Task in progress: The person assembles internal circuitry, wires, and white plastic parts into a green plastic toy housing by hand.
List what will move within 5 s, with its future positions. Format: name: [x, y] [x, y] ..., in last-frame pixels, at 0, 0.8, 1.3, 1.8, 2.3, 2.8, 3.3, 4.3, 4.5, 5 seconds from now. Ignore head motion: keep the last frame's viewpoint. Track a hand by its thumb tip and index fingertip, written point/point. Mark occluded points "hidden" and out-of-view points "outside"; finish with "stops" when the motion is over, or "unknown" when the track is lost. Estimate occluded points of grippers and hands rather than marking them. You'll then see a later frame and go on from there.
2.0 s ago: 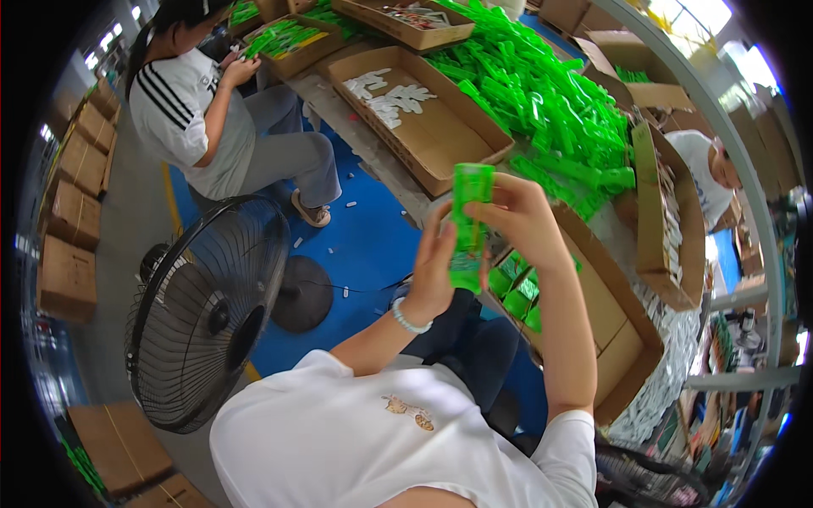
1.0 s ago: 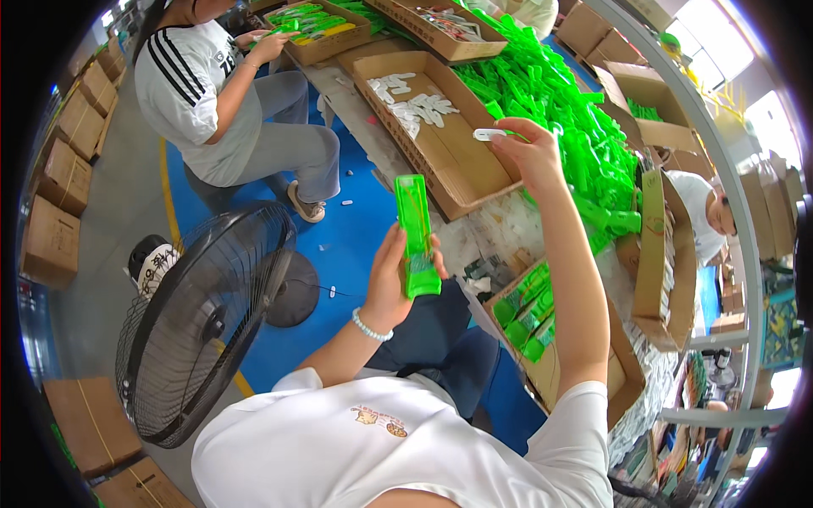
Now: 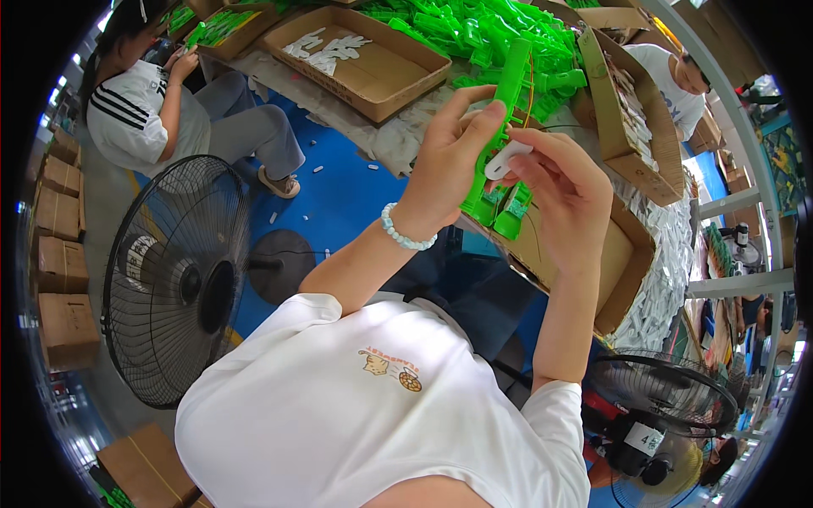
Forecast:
green plastic housing with circuit board: [498, 127] [515, 129] [503, 127] [509, 133] [523, 131] [515, 139] [522, 150] [538, 161] [539, 165] [545, 180]
small white plastic port cover: [507, 160] [515, 152] [509, 151] [516, 166] [521, 172] [494, 150] [499, 159] [505, 184] [507, 189] [507, 202]
left hand: [495, 104]/[508, 98] [504, 112]/[512, 99] [492, 110]/[499, 100] [496, 123]/[501, 103] [520, 143]/[514, 110] [487, 112]/[530, 131] [495, 122]/[537, 146] [505, 143]/[551, 153] [498, 147]/[547, 157] [506, 157]/[556, 177]
right hand: [517, 161]/[514, 135] [526, 152]/[528, 141] [517, 148]/[514, 149] [525, 163]/[521, 164] [529, 168]/[527, 166] [509, 186]/[524, 155] [509, 194]/[523, 168] [518, 213]/[569, 167] [513, 220]/[562, 171] [521, 229]/[568, 189]

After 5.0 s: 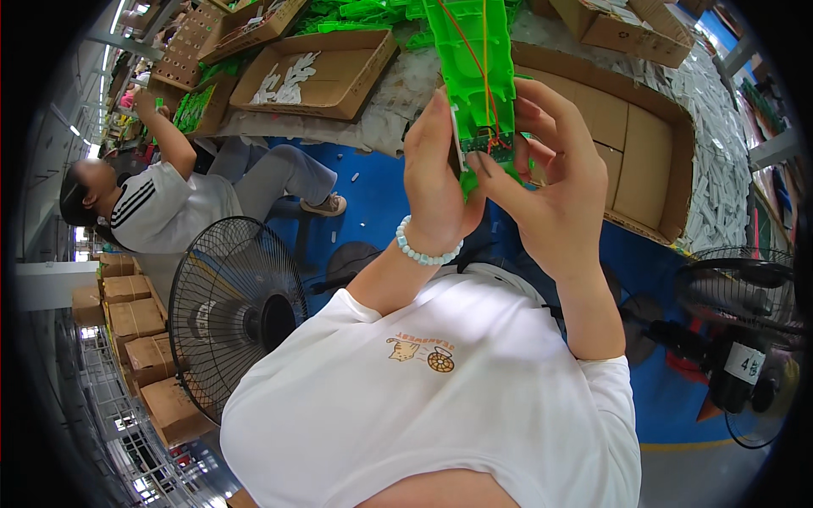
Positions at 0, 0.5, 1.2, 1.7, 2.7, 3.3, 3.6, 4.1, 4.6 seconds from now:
green plastic housing with circuit board: [481, 91] [495, 90] [526, 86] [539, 93] [548, 99] [514, 101] [517, 98] [511, 90] [518, 89]
small white plastic port cover: [457, 137] [472, 131] [494, 122] [498, 119] [515, 128] [493, 131] stops
left hand: [427, 93]/[499, 83] [441, 84]/[483, 63] [501, 150]/[491, 91] [498, 140]/[494, 80] [508, 141]/[504, 92] [490, 95]/[502, 68] [490, 96]/[503, 67] [484, 88]/[497, 60] [483, 87]/[501, 52]
right hand: [480, 158]/[512, 87] [495, 152]/[530, 72] [517, 167]/[553, 93] [534, 157]/[560, 93] [533, 150]/[561, 97] [516, 154]/[517, 119] [513, 156]/[509, 119] [516, 142]/[509, 102] [513, 154]/[531, 106]

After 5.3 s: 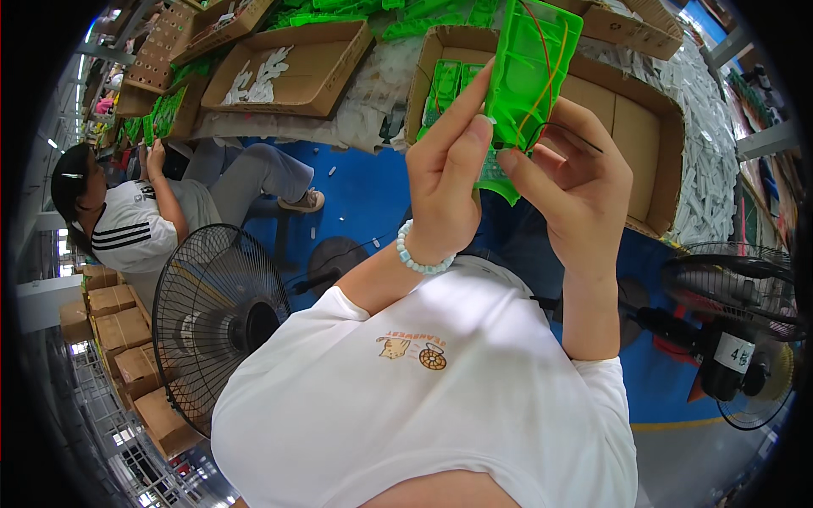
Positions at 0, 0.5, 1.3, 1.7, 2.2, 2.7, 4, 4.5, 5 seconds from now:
green plastic housing with circuit board: [522, 102] [502, 93] [574, 117] [595, 121] [634, 134] [544, 108] [477, 63] [456, 70] [437, 79]
small white plastic port cover: [471, 131] [467, 136] hidden hidden hidden [526, 133] [462, 100] [445, 109] [424, 111]
left hand: [474, 124]/[483, 66] [458, 105]/[470, 54] [488, 164]/[497, 113] [498, 165]/[510, 124] [521, 182]/[547, 138] [495, 63]/[532, 39] [432, 44]/[469, 11] [409, 54]/[438, 10] [388, 62]/[427, 30]
right hand: [507, 155]/[527, 98] [492, 155]/[517, 85] [519, 179]/[568, 118] [529, 184]/[581, 123] [547, 196]/[609, 134] [548, 144]/[530, 94] [502, 128]/[523, 84] [478, 134]/[498, 81] [465, 130]/[480, 97]

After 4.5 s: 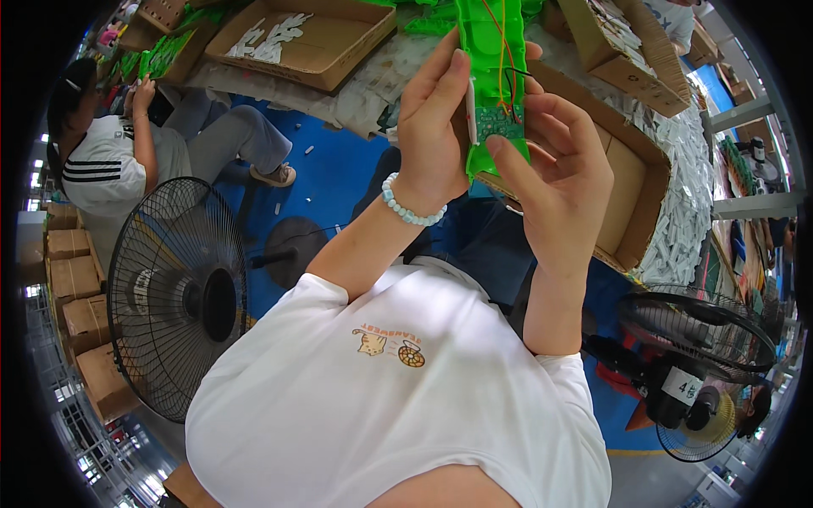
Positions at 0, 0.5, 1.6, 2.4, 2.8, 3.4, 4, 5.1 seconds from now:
green plastic housing with circuit board: [493, 79] [472, 81] [490, 106] [487, 98] [493, 112] [497, 135] [531, 132] [556, 141]
small white plastic port cover: [471, 110] [449, 107] [459, 86] [457, 115] [458, 127] [462, 150] [503, 130] [528, 154]
left hand: [458, 51]/[494, 20] [433, 52]/[476, 34] [439, 73]/[487, 81] [444, 45]/[501, 47] [449, 58]/[512, 71] [465, 83]/[508, 96] [503, 126]/[510, 85] [502, 168]/[524, 132]
right hand: [496, 141]/[526, 99] [484, 135]/[505, 109] [547, 89]/[521, 122] [474, 138]/[509, 107] [473, 156]/[534, 145] [468, 168]/[533, 167] [510, 161]/[554, 163] [539, 167]/[554, 120]

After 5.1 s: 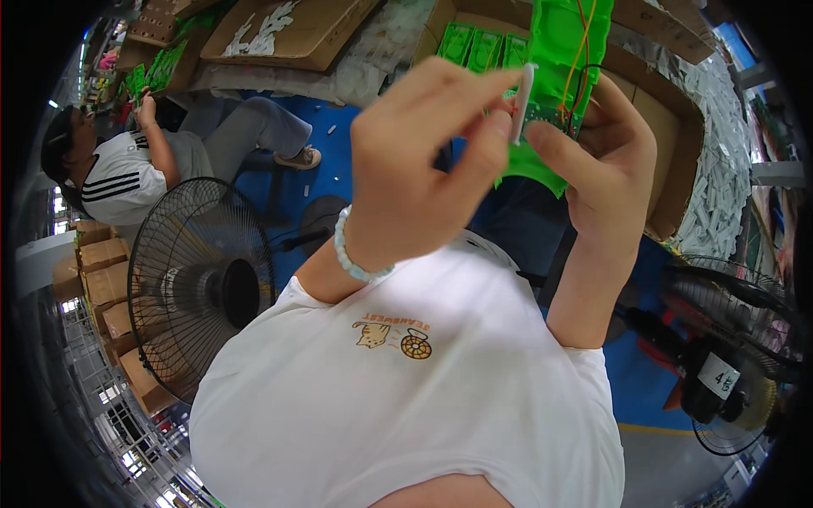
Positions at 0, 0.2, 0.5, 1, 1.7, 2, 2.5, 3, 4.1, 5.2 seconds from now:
green plastic housing with circuit board: [556, 86] [505, 84] [468, 45] [475, 35] [477, 49] [478, 43] [463, 51] [467, 79] [503, 97] [542, 105]
small white plastic port cover: [522, 104] [482, 109] [488, 68] [503, 76] [498, 78] [502, 85] [433, 77] [430, 103] [465, 111] hidden
left hand: [494, 125]/[513, 79] [479, 30]/[524, 28] [465, 8]/outside [498, 19]/outside [481, 18]/[453, 1] [488, 28]/outside [389, 20]/[474, 6] [394, 9]/[492, 21] [454, 14]/[536, 57] [421, 103]/[402, 73]
right hand: [538, 119]/[553, 62] [513, 127]/[492, 75] [509, 99]/[514, 61] [515, 103]/[518, 69] [513, 101]/[512, 74] [504, 104]/[510, 77] [501, 110]/[499, 75] [493, 126]/[478, 103] [509, 137]/[498, 118] outside

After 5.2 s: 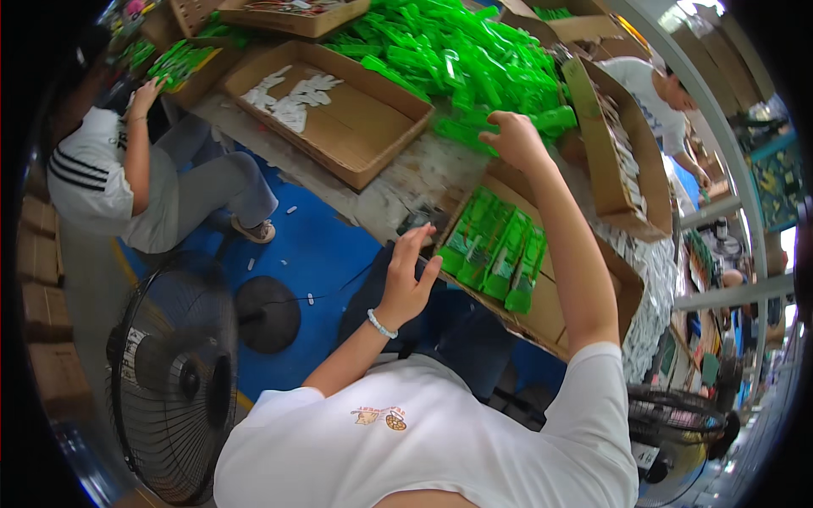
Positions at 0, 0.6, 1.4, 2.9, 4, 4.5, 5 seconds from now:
empty green plastic housing: [467, 133] [366, 184] [322, 208] [359, 240] [405, 245] [424, 239] [538, 158]
circuit board with wires and battery: hidden hidden hidden hidden [657, 152] [683, 163] [627, 252]
left hand: [438, 258]/[429, 224] [346, 187]/[360, 160] [341, 230]/[329, 185] [375, 265]/[369, 211] [421, 275]/[422, 222] [438, 263]/[445, 222] [542, 164]/[564, 155]
right hand: [486, 130]/[491, 122] [362, 191]/[365, 174] [624, 112]/[620, 109] [597, 116]/[595, 109] [661, 153]/[660, 147] [680, 156]/[681, 147] [648, 261]/[652, 242]

